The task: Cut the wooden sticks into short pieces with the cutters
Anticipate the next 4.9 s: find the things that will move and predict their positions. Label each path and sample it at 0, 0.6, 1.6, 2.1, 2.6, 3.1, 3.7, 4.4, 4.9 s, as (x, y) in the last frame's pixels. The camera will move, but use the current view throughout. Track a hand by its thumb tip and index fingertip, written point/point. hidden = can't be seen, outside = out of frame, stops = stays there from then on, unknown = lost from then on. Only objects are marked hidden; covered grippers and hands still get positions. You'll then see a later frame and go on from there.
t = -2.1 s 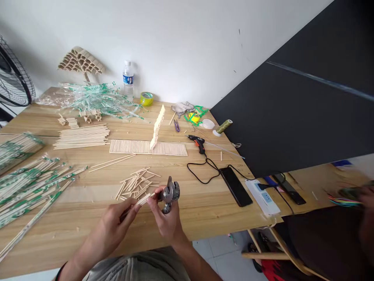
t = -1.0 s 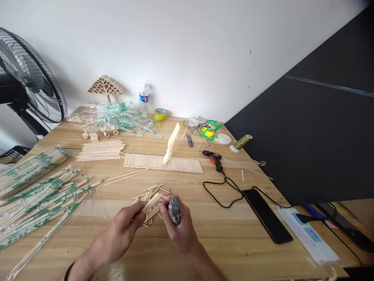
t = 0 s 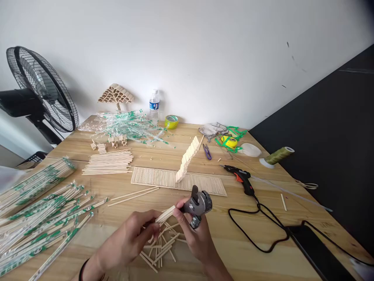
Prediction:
grey metal cutters: (198, 205) (194, 215) (186, 207) (188, 208) (173, 215) (169, 214) (177, 209) (166, 215) (168, 212)
small bundle of short wooden sticks: (165, 215) (163, 217) (153, 210) (152, 208) (151, 210) (150, 208) (156, 207) (148, 215) (149, 215)
left hand: (161, 223)/(161, 236) (159, 227)/(167, 230) (149, 215)/(156, 211) (147, 210)/(150, 211) (151, 212)/(153, 214) (149, 208)/(152, 210) (152, 212)/(154, 212) (153, 215)/(152, 222) (154, 215)/(156, 219)
right hand: (176, 207)/(176, 208) (173, 212)/(175, 214) (185, 211)/(181, 202) (184, 209)/(180, 205) (173, 223)/(163, 205) (171, 225)/(162, 203) (175, 216)/(170, 203) (174, 226)/(167, 217) (176, 222)/(171, 212)

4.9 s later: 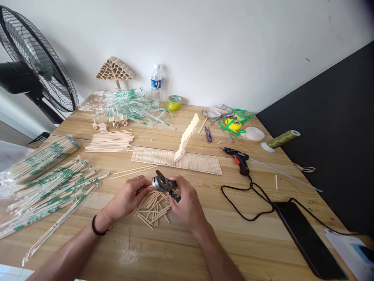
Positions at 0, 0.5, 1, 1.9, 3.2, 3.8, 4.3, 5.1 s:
grey metal cutters: (165, 185) (165, 191) (169, 198) (182, 185) (222, 170) (218, 171) (215, 174) (178, 182)
small bundle of short wooden sticks: (147, 187) (149, 185) (147, 178) (138, 173) (153, 183) (155, 188) (154, 190) (144, 180)
long wooden stick: (133, 169) (133, 169) (133, 169) (143, 175) (178, 178) (176, 180) (174, 183) (167, 167)
left hand: (152, 187)/(154, 191) (150, 186)/(152, 191) (143, 182)/(145, 182) (130, 175)/(135, 177) (147, 189)/(155, 182) (149, 195)/(161, 188) (152, 192)/(150, 199) (144, 182)/(138, 193)
right hand: (172, 193)/(168, 185) (172, 199)/(165, 191) (174, 205)/(167, 197) (176, 186)/(178, 189) (196, 171)/(197, 172) (192, 172)/(192, 173) (190, 174)/(189, 176) (184, 187)/(178, 178)

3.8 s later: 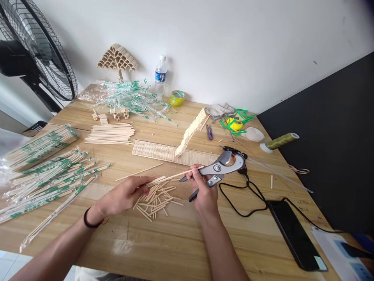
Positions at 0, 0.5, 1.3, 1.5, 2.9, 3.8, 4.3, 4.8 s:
grey metal cutters: (219, 168) (216, 170) (178, 177) (168, 184) (161, 183) (152, 192) (153, 185) hidden
small bundle of short wooden sticks: (155, 182) (154, 183) (145, 173) (147, 182) (140, 157) (147, 168) (132, 155) (157, 176)
long wooden stick: (177, 175) (175, 177) (169, 162) (179, 175) (168, 167) (160, 170) (142, 153) (171, 179)
left hand: (150, 188)/(161, 182) (153, 185)/(149, 193) (145, 175)/(138, 185) (150, 183)/(145, 190) (137, 170)/(147, 163) (147, 180)/(149, 186) (135, 169)/(138, 176) (151, 186)/(155, 190)
right hand: (193, 168)/(193, 169) (191, 169)/(190, 171) (184, 182)/(179, 173) (177, 188)/(170, 177) (168, 192)/(168, 189) (160, 199)/(159, 195) (163, 194)/(163, 194) unknown

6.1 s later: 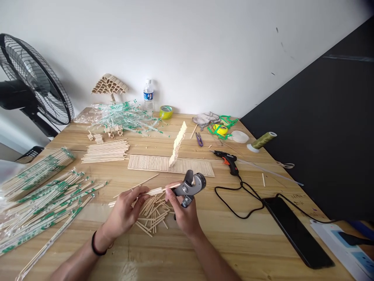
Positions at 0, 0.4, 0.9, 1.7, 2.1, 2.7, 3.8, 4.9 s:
grey metal cutters: (188, 188) (160, 188) (162, 193) (160, 190) (169, 187) (158, 206) (168, 193) (180, 188)
small bundle of short wooden sticks: (153, 192) (141, 183) (145, 195) (144, 196) (111, 211) stops
long wooden stick: (165, 189) (152, 175) (160, 187) (163, 183) (165, 180) hidden hidden hidden
left hand: (145, 196)/(149, 193) (138, 187)/(138, 188) (145, 197)/(144, 198) (146, 196)/(145, 196) (141, 186)/(141, 180) (152, 204)/(158, 195) (151, 201)/(159, 205) (110, 186)/(107, 189)
right hand: (168, 188)/(166, 192) (173, 196)/(164, 181) (172, 198)/(166, 183) (171, 197)/(168, 193) (176, 194)/(177, 194) (160, 211)/(159, 203) (163, 198)/(163, 202) (168, 192)/(167, 199)

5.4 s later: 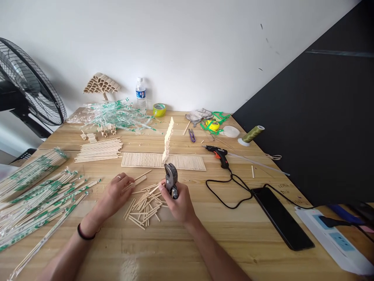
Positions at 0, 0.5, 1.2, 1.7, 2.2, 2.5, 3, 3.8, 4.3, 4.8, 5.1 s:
grey metal cutters: (171, 180) (177, 177) (184, 180) (172, 185) (161, 192) (171, 190) (159, 194) (174, 182) (176, 179) (173, 179) (173, 180)
small bundle of short wooden sticks: (136, 183) (144, 184) (152, 189) (149, 189) (144, 192) (146, 188) (142, 190) (138, 182) (123, 181) (137, 184) (136, 186)
left hand: (135, 185)/(136, 186) (136, 186)/(139, 188) (146, 195)/(151, 196) (146, 195)/(149, 195) (145, 193)/(141, 201) (145, 191)/(140, 198) (143, 195)/(145, 197) (138, 187)/(139, 191) (126, 182)/(122, 188) (135, 186)/(134, 192) (138, 191)/(130, 195)
right hand: (161, 185)/(160, 192) (163, 182)/(162, 187) (166, 183)/(164, 185) (163, 187)/(161, 189) (159, 195)/(157, 189) (160, 192)/(160, 188) (162, 197)/(155, 189) (165, 186)/(163, 184) (165, 184)/(163, 188) stops

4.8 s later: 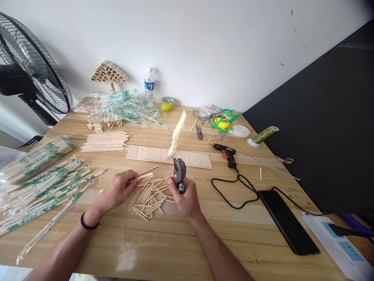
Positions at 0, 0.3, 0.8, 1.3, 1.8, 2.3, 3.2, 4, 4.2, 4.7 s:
grey metal cutters: (179, 174) (179, 175) (176, 175) (178, 174) (177, 174) (179, 173) (202, 166) (211, 166) (212, 168) (207, 168)
small bundle of short wooden sticks: (144, 176) (141, 178) (146, 180) (114, 157) (140, 183) (144, 180) (136, 167) (143, 173) (145, 176) (143, 178)
long wooden stick: (138, 176) (138, 176) (138, 176) (138, 176) (144, 176) (150, 177) (160, 177) (166, 174) (166, 172) (161, 173)
left hand: (140, 178)/(139, 184) (142, 184)/(134, 187) (143, 185)/(139, 190) (117, 163)/(114, 167) (137, 184)/(134, 186) (141, 182)/(138, 189) (136, 171)/(136, 171) (141, 177)/(143, 179) (141, 179)/(144, 182) (143, 183)/(136, 190)
right hand: (170, 178)/(166, 182) (169, 178)/(166, 183) (167, 179)/(164, 183) (167, 179)/(164, 184) (167, 179)/(163, 184) (166, 178)/(164, 181) (183, 168)/(184, 170) (188, 167)/(190, 168) stops

